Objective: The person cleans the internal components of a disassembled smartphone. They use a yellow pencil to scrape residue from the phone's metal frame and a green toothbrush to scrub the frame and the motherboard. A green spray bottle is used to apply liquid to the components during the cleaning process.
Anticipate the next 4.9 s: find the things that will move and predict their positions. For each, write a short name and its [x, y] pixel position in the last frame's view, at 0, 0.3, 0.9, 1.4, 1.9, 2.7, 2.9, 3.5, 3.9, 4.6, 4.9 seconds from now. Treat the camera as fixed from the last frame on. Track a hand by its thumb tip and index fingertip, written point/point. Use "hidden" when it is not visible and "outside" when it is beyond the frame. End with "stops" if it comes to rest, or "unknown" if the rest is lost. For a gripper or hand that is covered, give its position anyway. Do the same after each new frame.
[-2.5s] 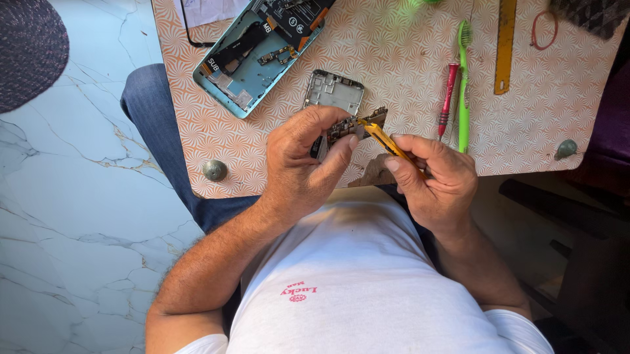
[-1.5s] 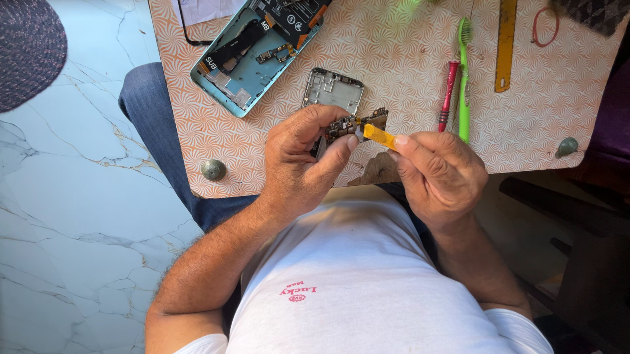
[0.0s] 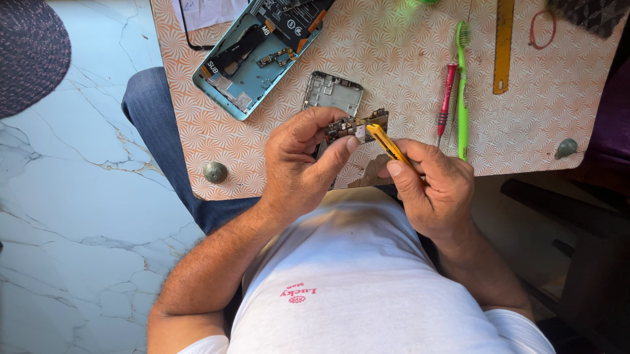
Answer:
phone motherboard: [356, 127] [357, 128] [364, 130] [373, 144] [383, 143] [385, 138] [384, 137] [383, 138] [383, 138] [382, 136] [395, 133]
yellow utility knife: [396, 151] [396, 152] [421, 155] [436, 156] [420, 203] [419, 195] [419, 194] [416, 197] [415, 196] [415, 194] [431, 192]
left hand: [354, 146]/[350, 122] [355, 143]/[349, 125] [359, 144]/[353, 127] [367, 154]/[367, 138] [362, 146]/[361, 111] [350, 137]/[357, 114] [349, 135]/[358, 113] [348, 131]/[359, 113] [347, 131]/[357, 111] [352, 137]/[360, 109] [341, 138]/[336, 103]
right hand: [393, 159]/[395, 145] [392, 159]/[396, 140] [408, 154]/[415, 140] [390, 155]/[408, 134] [401, 157]/[401, 166] [400, 149]/[402, 159] [400, 151]/[403, 159] [397, 150]/[398, 160] [398, 150]/[397, 160] [400, 146]/[397, 157] [410, 152]/[417, 153]

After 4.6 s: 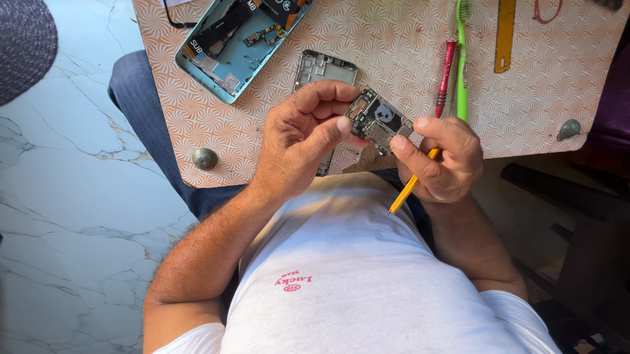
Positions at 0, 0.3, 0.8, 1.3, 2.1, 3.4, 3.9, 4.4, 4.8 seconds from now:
phone motherboard: [379, 121] [392, 117] [381, 106] stops
yellow utility knife: [413, 181] [430, 178] [397, 163] [383, 118] [402, 63] [416, 108] [448, 93] [507, 113] [476, 109]
silver metal phone frame: [320, 106] [320, 106] [320, 106] [320, 106] [320, 106] [319, 111] [347, 137] [329, 139] [328, 138]
left hand: [346, 122]/[354, 93] [334, 123]/[328, 86] [302, 148]/[286, 116] [311, 181]/[297, 122] [314, 179]/[291, 115] [325, 130]/[298, 87] [348, 146]/[357, 113] [324, 142]/[346, 117] [313, 149]/[361, 104]
right hand: [397, 131]/[393, 143] [407, 137]/[415, 139] [389, 132]/[385, 125] [362, 101]/[369, 79] [397, 70]/[404, 65] [456, 79]/[468, 66] [446, 97]/[455, 81] [484, 139]/[482, 62] [460, 120]/[445, 91]

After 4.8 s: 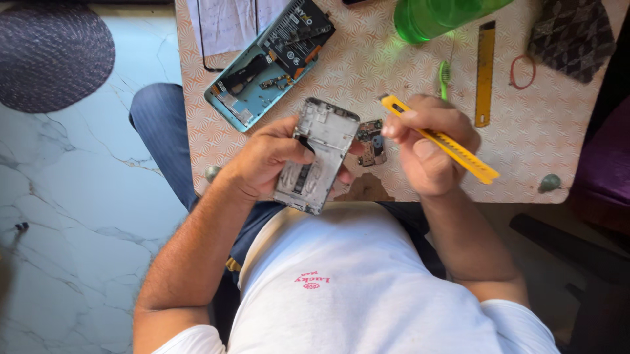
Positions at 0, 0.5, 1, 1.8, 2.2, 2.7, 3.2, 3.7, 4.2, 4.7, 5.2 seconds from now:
yellow utility knife: [438, 139] [423, 129] [406, 121] [394, 143] [402, 139] [400, 106] [402, 112] [399, 115] stops
silver metal phone frame: [317, 155] [316, 159] [292, 149] [288, 161] [296, 165] [297, 154] stops
left hand: [303, 163]/[348, 130] [310, 157]/[343, 133] [296, 132]/[326, 132] [285, 154]/[328, 121] [300, 156]/[332, 118] [309, 140]/[327, 128] [313, 141]/[331, 130] stops
right hand: [424, 147]/[412, 123] [410, 118]/[409, 114] [371, 112]/[388, 100] [361, 138]/[359, 125] [362, 132]/[359, 121] [362, 110]/[366, 94] [361, 111]/[369, 98] stops

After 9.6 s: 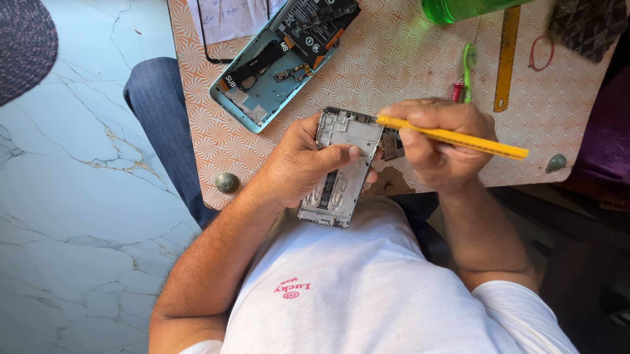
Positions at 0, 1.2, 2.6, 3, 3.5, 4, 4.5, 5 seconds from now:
yellow utility knife: [452, 137] [465, 149] [456, 147] [455, 146] [454, 141] stops
right hand: [408, 125]/[420, 113] [418, 141]/[432, 124] [409, 135]/[423, 121] [410, 135]/[423, 120] [408, 130]/[424, 117] stops

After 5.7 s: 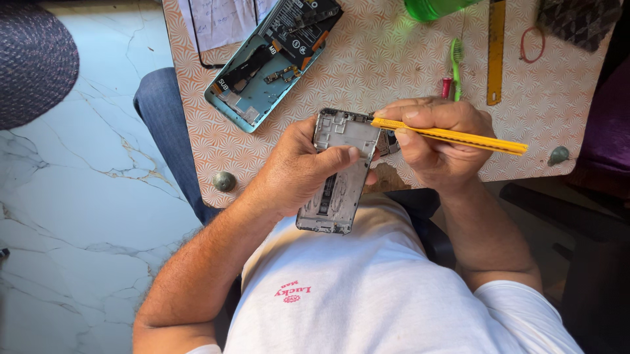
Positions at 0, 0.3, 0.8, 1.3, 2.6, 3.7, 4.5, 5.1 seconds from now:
yellow utility knife: [449, 136] [447, 135] [449, 135] [451, 131] [459, 137] [513, 110] [480, 205] [426, 207]
silver metal phone frame: [338, 171] [337, 170] [337, 171] [338, 169] [343, 170] [381, 159] [359, 107] [352, 102]
left hand: [356, 153]/[361, 138] [355, 152]/[361, 138] [355, 153]/[360, 139] [355, 154]/[362, 139] [358, 157]/[366, 140] [247, 99]/[355, 144] [330, 141]/[368, 82] [335, 124]/[361, 87]
right hand: [404, 129]/[418, 116] [401, 127]/[416, 114] [402, 128]/[416, 115] [404, 122]/[418, 109] [415, 133]/[427, 114] [457, 137]/[446, 117] [447, 239]/[424, 188] [378, 200]/[386, 180]

